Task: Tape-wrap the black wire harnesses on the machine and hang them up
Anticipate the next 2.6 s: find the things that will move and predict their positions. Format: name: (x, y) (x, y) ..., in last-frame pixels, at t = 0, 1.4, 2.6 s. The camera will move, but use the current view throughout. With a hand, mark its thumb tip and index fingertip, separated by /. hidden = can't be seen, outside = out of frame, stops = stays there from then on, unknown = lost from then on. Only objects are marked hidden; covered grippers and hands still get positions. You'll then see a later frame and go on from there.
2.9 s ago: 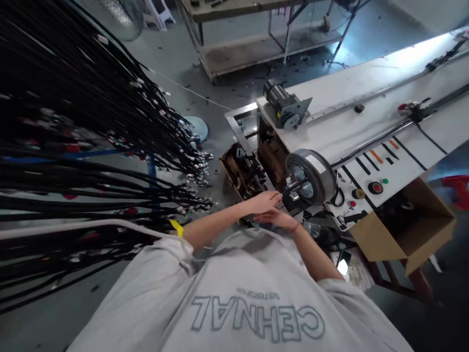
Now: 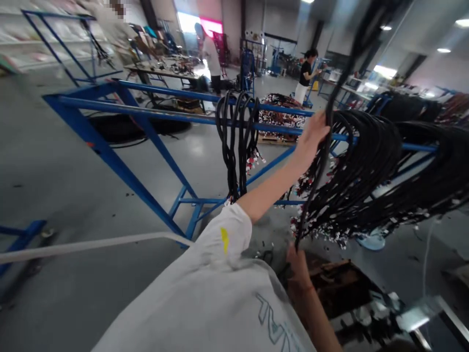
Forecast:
black wire harness: (327, 132) (243, 119) (240, 123)
left hand: (320, 129)/(328, 118) (239, 166)/(242, 163) (222, 169)/(224, 164)

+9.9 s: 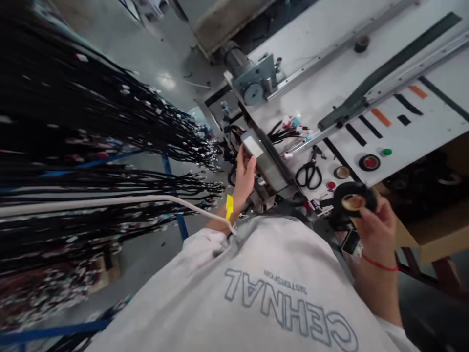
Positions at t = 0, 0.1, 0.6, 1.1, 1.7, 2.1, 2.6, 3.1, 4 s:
black tape roll: (354, 201) (300, 212) (214, 199) (240, 194) (256, 194) (258, 211) (256, 202) (257, 196) (248, 193)
left hand: (247, 158)/(239, 144) (240, 170)/(238, 151) (213, 209)/(222, 192) (239, 194)/(250, 185) (264, 187)/(261, 188) (269, 183)/(267, 188) (256, 180)/(262, 186) (260, 184)/(263, 184) (259, 175)/(256, 180)
right hand: (358, 207)/(371, 212) (307, 214)/(318, 216) (218, 204)/(230, 206) (243, 197)/(249, 209) (256, 197)/(258, 208) (263, 217)/(263, 229) (261, 200)/(262, 210) (261, 189)/(260, 199) (247, 196)/(244, 194)

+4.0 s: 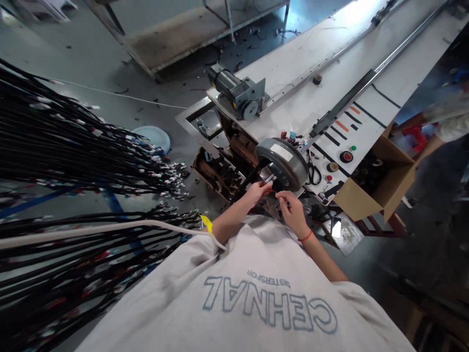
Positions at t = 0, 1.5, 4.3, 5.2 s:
black wire harness: (258, 176) (258, 176) (282, 162) (242, 197)
black tape roll: (272, 198) (265, 183) hidden hidden
left hand: (274, 181)/(271, 187) (261, 167)/(258, 171) (274, 163)/(276, 170) (236, 208)/(232, 214)
right hand: (281, 198)/(275, 199) (269, 178)/(271, 183) (324, 127)/(319, 124) (346, 153)/(349, 150)

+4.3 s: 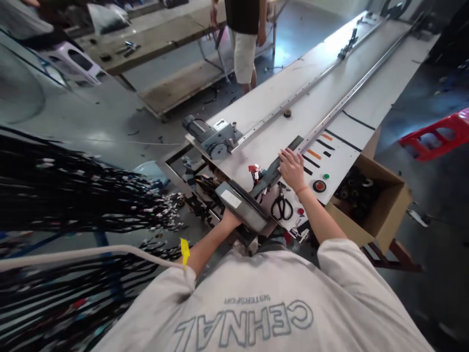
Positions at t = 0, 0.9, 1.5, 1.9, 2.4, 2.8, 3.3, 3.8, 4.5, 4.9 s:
black wire harness: (251, 198) (212, 236) (225, 223) (232, 220) (225, 226) (228, 226) (227, 227) (226, 226) (220, 232) (220, 229)
left hand: (240, 200)/(244, 206) (201, 251)/(200, 257) (210, 219)/(215, 229) (230, 220)/(225, 231) (216, 232)/(212, 245) (222, 237)/(221, 242) (223, 238)/(222, 245) (221, 234)/(222, 240) (211, 247)/(209, 253) (213, 241)/(213, 248)
right hand: (286, 162)/(283, 158) (320, 181)/(325, 176) (302, 209)/(317, 215) (305, 206)/(316, 217) stops

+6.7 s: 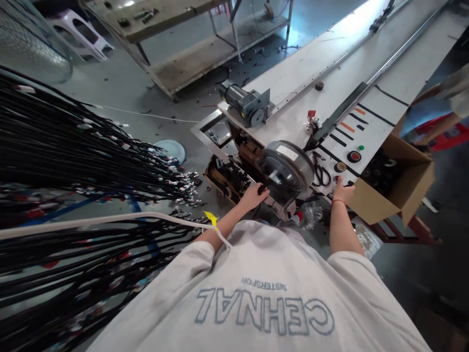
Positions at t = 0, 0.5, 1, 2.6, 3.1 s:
black wire harness: (267, 185) (258, 194) (261, 192) (300, 156) (267, 188)
left hand: (268, 191)/(267, 191) (250, 210)/(246, 212) (254, 200)/(252, 208) (283, 180)/(279, 174) (259, 204)/(257, 205)
right hand: (339, 176)/(348, 185) (339, 176)/(348, 185) (338, 177)/(348, 185) (326, 160)/(325, 157) (336, 177)/(345, 182)

